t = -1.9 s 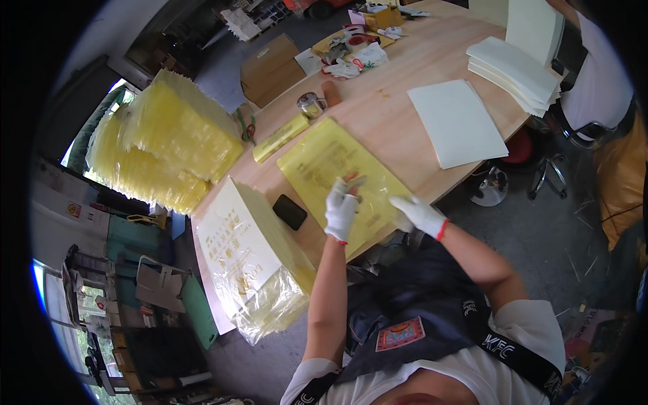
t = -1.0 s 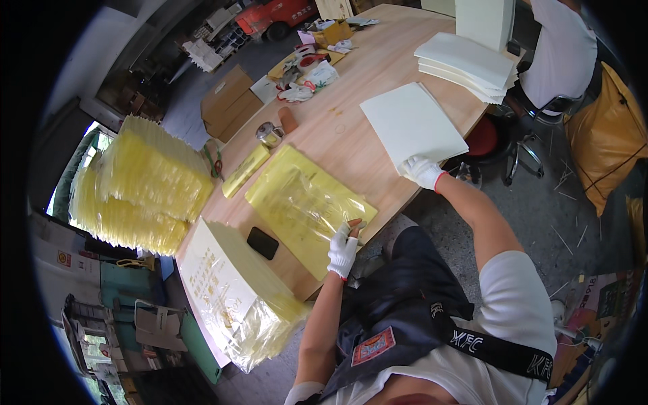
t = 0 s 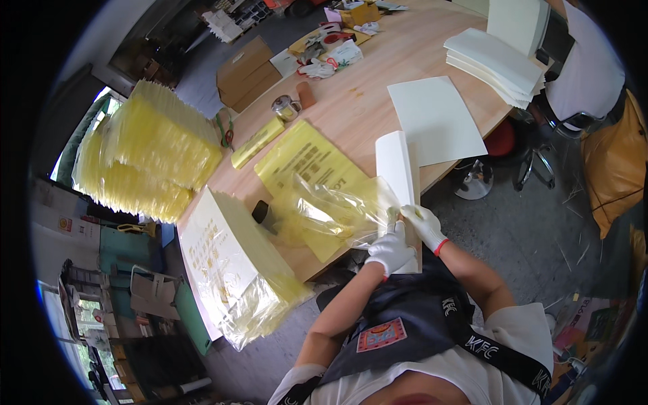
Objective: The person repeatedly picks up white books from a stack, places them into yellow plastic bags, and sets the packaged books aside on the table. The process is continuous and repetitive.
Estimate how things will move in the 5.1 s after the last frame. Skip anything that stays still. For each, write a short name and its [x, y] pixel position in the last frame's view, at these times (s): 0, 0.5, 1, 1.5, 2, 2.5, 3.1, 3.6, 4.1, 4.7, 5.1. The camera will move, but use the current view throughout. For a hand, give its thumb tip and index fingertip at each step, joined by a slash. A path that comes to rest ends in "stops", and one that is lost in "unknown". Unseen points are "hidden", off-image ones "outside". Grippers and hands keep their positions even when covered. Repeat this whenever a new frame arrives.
yellow plastic bag: [329, 211] [283, 214] [323, 194] [342, 230] [355, 254] [353, 226] [239, 253] [219, 256] stops
thin white book: [398, 192] [374, 212] [349, 206] [350, 246] [348, 251] [344, 219] [230, 245] [216, 251] stops
yellow plastic bag: [309, 172] [309, 172] [309, 172] [309, 172] [309, 172] [309, 172] [309, 172] [309, 172] [313, 191] [320, 184] [316, 184]
left hand: [409, 244]/[400, 215] [301, 223]/[296, 186] [398, 231]/[411, 211] [357, 279]/[357, 275] [362, 340]/[356, 339] [345, 314]/[342, 317] [227, 314]/[224, 308] [266, 321]/[267, 313] [353, 222]/[348, 223] [310, 192]/[304, 182] [356, 209]/[360, 198]
right hand: [404, 210]/[404, 213] [397, 225]/[402, 215] [357, 225]/[356, 215] [403, 238]/[406, 225] [434, 296]/[441, 294] [432, 269]/[439, 269] [299, 253]/[304, 256] [339, 294]/[346, 285] [383, 282]/[388, 277] [348, 203]/[353, 205] [353, 216]/[358, 215]

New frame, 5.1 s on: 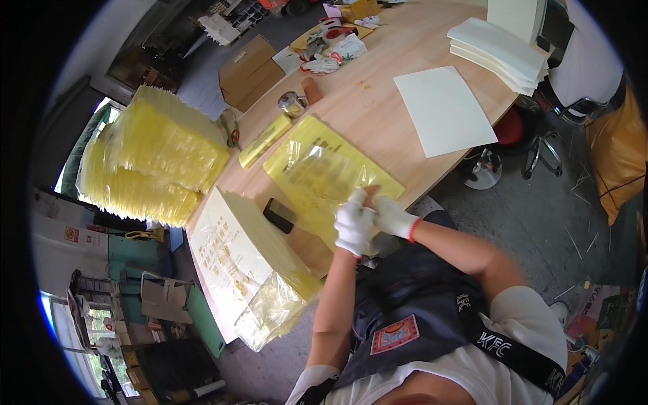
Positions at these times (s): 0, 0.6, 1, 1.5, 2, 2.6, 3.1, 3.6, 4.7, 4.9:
yellow plastic bag: [326, 182] [327, 182] [325, 187] [335, 174] [343, 191] [286, 193] [313, 204] [342, 210] [355, 222] [290, 244]
thin white book: [444, 110] [438, 110] [434, 120] [430, 191] [415, 184] [385, 203] [361, 196] [375, 231] [351, 211] [285, 231]
left hand: [367, 206]/[370, 194] [357, 226]/[357, 220] [380, 204]/[382, 202] [400, 209]/[400, 203] [418, 229]/[408, 200] [359, 232]/[350, 213] [401, 221]/[406, 206] [364, 263]/[361, 259] [351, 277]/[350, 277] [295, 303]/[298, 306]
right hand: [364, 213]/[368, 212] [444, 151]/[453, 131] [473, 148]/[472, 150] [466, 204]/[458, 195] [424, 199]/[428, 200] [406, 210]/[403, 206] [373, 226]/[370, 212] [412, 211]/[415, 205] [415, 226]/[413, 224] [351, 254]/[350, 263]

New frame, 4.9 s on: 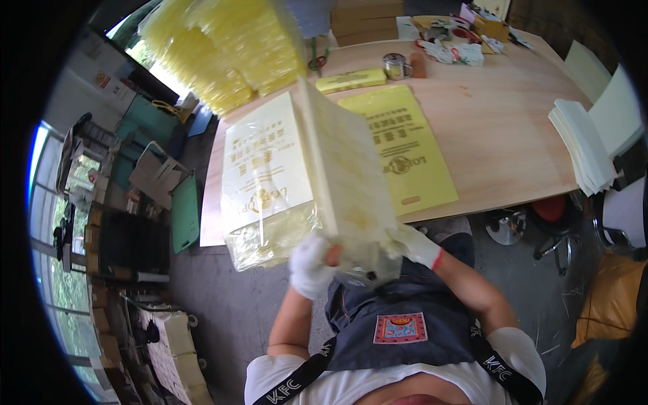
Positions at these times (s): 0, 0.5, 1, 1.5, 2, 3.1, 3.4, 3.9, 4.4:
yellow plastic bag: [349, 182] [272, 168] [258, 160] stops
thin white book: [347, 167] [270, 161] [263, 157] stops
stack of white books: [582, 146] [582, 146] [582, 146] [582, 146] [582, 146] [583, 148] [579, 149] [541, 148] [519, 150]
left hand: [326, 241]/[326, 246] [261, 249]/[265, 248] [349, 258]/[348, 256] [421, 266]/[422, 263] [475, 207]/[476, 201] [559, 145]/[560, 148] [553, 143]/[554, 146] [500, 146]/[499, 151] [475, 155]/[475, 158]
right hand: [390, 225]/[382, 232] [335, 243]/[349, 250] [417, 254]/[413, 259] [417, 275]/[417, 272] [455, 273]/[450, 274] [585, 196]/[579, 194] [577, 197]/[571, 195] [524, 211]/[531, 212] [501, 217]/[504, 215]

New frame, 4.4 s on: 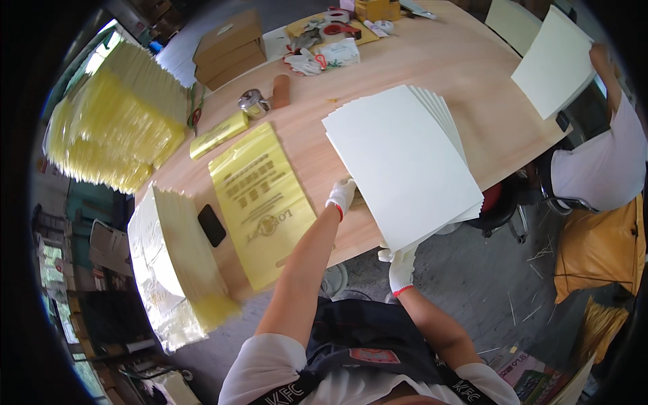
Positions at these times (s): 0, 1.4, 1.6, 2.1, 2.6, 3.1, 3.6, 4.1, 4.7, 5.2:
yellow plastic bag: [261, 202] [261, 202] [261, 202] [261, 202] [261, 202] [269, 203] [258, 214] [262, 250] [265, 231] [263, 228]
thin white book: hidden hidden hidden hidden hidden hidden hidden [376, 204] [395, 196] [352, 276]
left hand: [356, 179]/[360, 179] [301, 356]/[300, 351] [298, 357]/[298, 353] [263, 320]/[265, 317] [272, 279]/[271, 269] [288, 247]/[283, 244] [240, 225]/[240, 219] [312, 296]/[322, 293] [314, 265]/[320, 258] [324, 250]/[331, 243]
right hand: [400, 244]/[408, 235] [365, 246]/[360, 233] [361, 247]/[358, 232] [340, 273]/[347, 258] [356, 324]/[366, 321] [359, 284]/[364, 282] [289, 245]/[297, 245] [288, 261]/[290, 245] [397, 246]/[399, 231] [355, 303]/[362, 286]

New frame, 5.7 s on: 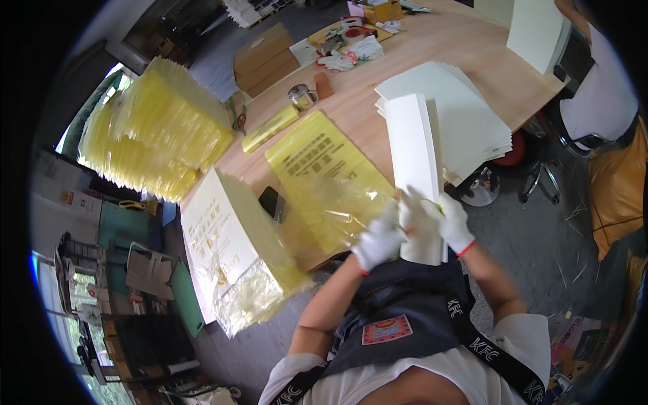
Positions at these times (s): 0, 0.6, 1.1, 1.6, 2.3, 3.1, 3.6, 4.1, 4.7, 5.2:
yellow plastic bag: [339, 213] [333, 190] [344, 206] [348, 224] [352, 219] [224, 244] stops
thin white book: [417, 174] [378, 225] [348, 218] [351, 237] [344, 207] [220, 238] stops
yellow plastic bag: [316, 164] [316, 164] [316, 164] [316, 164] [316, 164] [316, 164] [316, 164] [327, 179] [326, 186] [333, 185]
left hand: [407, 230]/[390, 189] [380, 275]/[386, 266] [382, 237]/[384, 231] [341, 295]/[337, 296] [340, 302]/[336, 298] [218, 313]/[220, 308] [359, 236]/[352, 231] [347, 206]/[346, 204] [348, 191]/[350, 179] [378, 211]/[382, 202]
right hand: [422, 205]/[425, 196] [395, 215]/[392, 220] [381, 248]/[382, 239] [418, 256]/[427, 255] [432, 246]/[436, 247] [261, 265]/[277, 260] [369, 274]/[376, 274] [361, 221]/[368, 226] [369, 204]/[376, 204] [402, 211]/[396, 203]

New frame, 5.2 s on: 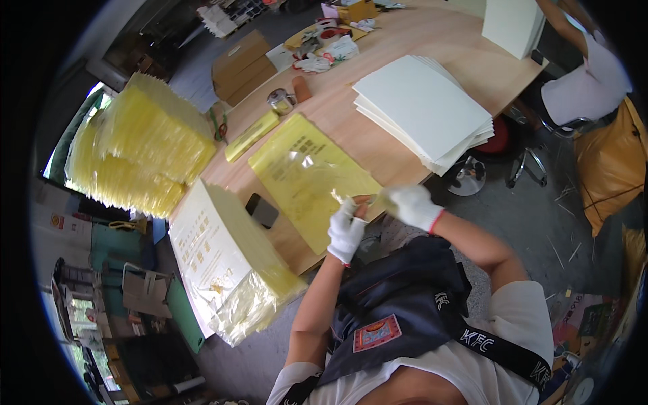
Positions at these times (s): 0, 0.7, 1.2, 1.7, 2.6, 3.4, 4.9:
yellow plastic bag: [319, 182] [328, 175] [322, 195] [278, 208] [305, 203] [330, 243] [208, 256]
thin white book: [423, 106] [421, 163] [401, 169] [380, 211] [364, 195] [354, 237] [211, 245]
left hand: [366, 206]/[369, 197] [386, 181]/[387, 175] [386, 216]/[373, 182] [384, 253]/[381, 224] [401, 223]/[415, 208] [359, 320]/[352, 321] [226, 323]/[224, 321]
right hand: [390, 205]/[384, 197] [423, 207]/[424, 191] [414, 197]/[418, 194] [405, 219]/[414, 213] [368, 228]/[364, 215] [425, 280]/[433, 272] [259, 273]/[275, 261]

